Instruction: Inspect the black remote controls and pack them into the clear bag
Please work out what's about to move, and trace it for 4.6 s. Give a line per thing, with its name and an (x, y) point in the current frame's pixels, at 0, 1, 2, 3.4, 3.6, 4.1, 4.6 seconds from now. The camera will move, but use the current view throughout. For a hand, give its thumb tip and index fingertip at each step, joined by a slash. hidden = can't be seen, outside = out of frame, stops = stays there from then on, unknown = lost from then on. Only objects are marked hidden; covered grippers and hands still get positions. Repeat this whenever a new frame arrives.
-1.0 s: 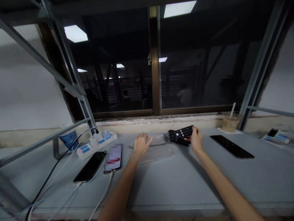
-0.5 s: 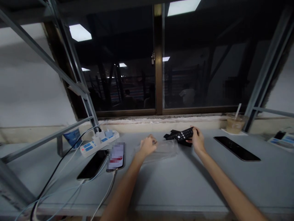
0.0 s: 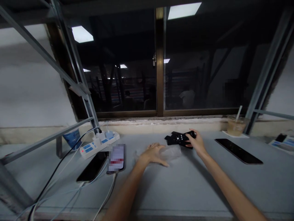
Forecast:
black remote control: (181, 138) (168, 146) (171, 149) (174, 131) (173, 131) (179, 131) (180, 137)
clear plastic bag: (158, 155) (142, 141) (149, 145) (143, 145) (143, 144) (143, 145) (145, 144)
left hand: (168, 166)/(167, 148) (145, 143)/(141, 136) (158, 151)/(160, 144) (152, 142)/(156, 140) (152, 143)/(156, 141) (153, 144)/(157, 138) (160, 144)/(161, 138)
right hand: (186, 133)/(189, 129) (175, 151)/(174, 146) (172, 152)/(172, 147) (185, 138)/(173, 137) (185, 138)/(174, 137) (188, 129)/(189, 127) (189, 130)/(188, 130)

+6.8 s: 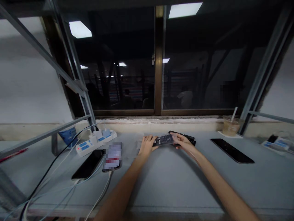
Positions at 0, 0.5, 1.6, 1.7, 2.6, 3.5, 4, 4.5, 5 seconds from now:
black remote control: (160, 141) (161, 146) (160, 153) stops
black remote control: hidden hidden (175, 140) (175, 140) (176, 141) (171, 140) (167, 142) (169, 144) (172, 143)
clear plastic bag: (158, 142) (161, 146) (162, 153) stops
left hand: (158, 147)/(157, 138) (167, 147)/(163, 141) (150, 139)/(148, 138) (142, 139)/(141, 137) (149, 144)/(154, 141) (154, 144)/(159, 145) (148, 144)/(152, 144) (154, 144)/(155, 142) (150, 143)/(154, 143)
right hand: (172, 138)/(169, 134) (171, 137)/(168, 134) (180, 141)/(176, 140) (181, 143)/(176, 140) (183, 144)/(179, 141) (180, 148)/(173, 139) (180, 149)/(167, 141) (181, 151)/(170, 142) (180, 147)/(173, 139)

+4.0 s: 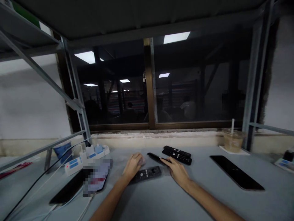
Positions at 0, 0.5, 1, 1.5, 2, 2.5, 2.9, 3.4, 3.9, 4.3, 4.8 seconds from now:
black remote control: (160, 160) (162, 162) (164, 161) (166, 161) (157, 160) (160, 157) (163, 157) (165, 151) (175, 149) (174, 155) (168, 160)
clear plastic bag: (129, 163) (130, 164) (129, 165) (128, 168) (134, 167) (137, 169) (135, 166) stops
left hand: (139, 162)/(143, 162) (145, 163)/(146, 160) (140, 162)/(145, 161) (140, 163)/(146, 158) (150, 170)/(154, 167) (152, 171)/(156, 164) (148, 165)/(152, 162) (144, 164)/(148, 167) (149, 165)/(150, 159) (149, 165)/(149, 164) (152, 168)/(153, 163)
right hand: (174, 169)/(160, 159) (174, 172)/(162, 160) (173, 167)/(165, 157) (179, 167)/(168, 159) (176, 170)/(161, 167) (177, 166)/(164, 165) (180, 165)/(166, 163) (184, 162)/(170, 157) (181, 152)/(186, 146) (183, 149)/(183, 148) (176, 152)/(176, 152)

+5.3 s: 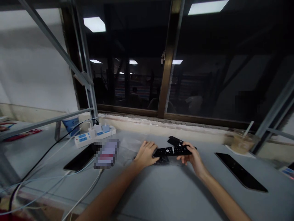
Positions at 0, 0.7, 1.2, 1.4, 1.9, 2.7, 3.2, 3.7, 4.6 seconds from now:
black remote control: (172, 151) (167, 155) (166, 157) (165, 155) (169, 148) (156, 157) (160, 160) (152, 159) (150, 160)
clear plastic bag: (140, 149) (144, 150) (146, 149) (148, 151) (156, 150) (159, 158) (163, 161) (160, 160) (156, 160)
left hand: (159, 156)/(157, 152) (163, 159)/(160, 155) (164, 159)/(164, 154) (164, 161)/(165, 148) (161, 159)/(159, 147) (166, 166)/(167, 153) (168, 171)/(170, 159) (169, 176)/(173, 166) (172, 178)/(173, 159)
right hand: (186, 146)/(184, 146) (176, 155)/(176, 152) (169, 162)/(162, 159) (175, 157)/(171, 163) (185, 142)/(180, 152) (171, 157)/(168, 150) (174, 160)/(169, 152) (178, 161)/(176, 154) (189, 151)/(185, 149)

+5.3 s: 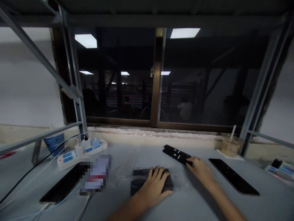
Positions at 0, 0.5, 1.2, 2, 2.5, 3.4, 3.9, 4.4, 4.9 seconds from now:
black remote control: (178, 156) (179, 158) (175, 159) (172, 159) (179, 153) (181, 150) (178, 160) (177, 162) (172, 164)
clear plastic bag: hidden (130, 160) (124, 162) (141, 165) (137, 163) (139, 162) (141, 164) (141, 167) (139, 168)
left hand: (173, 193)/(170, 175) (147, 160)/(148, 155) (133, 158)/(135, 158) (149, 169)/(154, 160) (146, 163)/(152, 159) (147, 166)/(153, 158) (154, 170)/(158, 160) (160, 175)/(160, 167) (159, 175)/(158, 168)
right hand: (188, 163)/(186, 160) (188, 165)/(188, 161) (181, 168)/(178, 160) (182, 164)/(175, 157) (187, 159)/(179, 150) (193, 150)/(192, 147) (191, 153)/(189, 151) (187, 152)/(187, 152) (188, 153)/(183, 154)

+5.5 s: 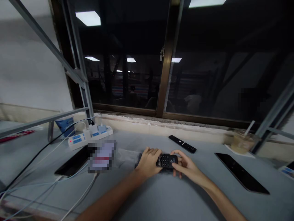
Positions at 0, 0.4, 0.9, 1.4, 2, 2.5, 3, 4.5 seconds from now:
black remote control: (158, 168) (158, 168) (158, 168) (158, 168) (158, 168) (158, 168) (158, 168) (164, 180)
black remote control: (161, 160) (157, 161) (162, 157) (159, 154) (154, 158) (153, 159) (157, 152) (154, 157)
clear plastic bag: (162, 169) (162, 169) (162, 169) (162, 169) (162, 169) (162, 169) (162, 169) (169, 180)
clear plastic bag: (140, 157) (142, 156) (148, 157) (152, 153) (154, 158) (156, 160) (160, 153) (159, 157)
left hand: (163, 164)/(161, 159) (165, 167)/(165, 161) (162, 162)/(162, 151) (161, 160)/(159, 150) (168, 170)/(166, 152) (171, 172)/(167, 155) (158, 158)/(157, 148) (166, 195)/(162, 177)
right hand: (172, 164)/(170, 157) (169, 170)/(167, 160) (175, 154)/(172, 152) (176, 154)/(172, 148) (171, 160)/(170, 155) (169, 161)/(167, 159) (181, 147)/(175, 149) (189, 145)/(184, 151)

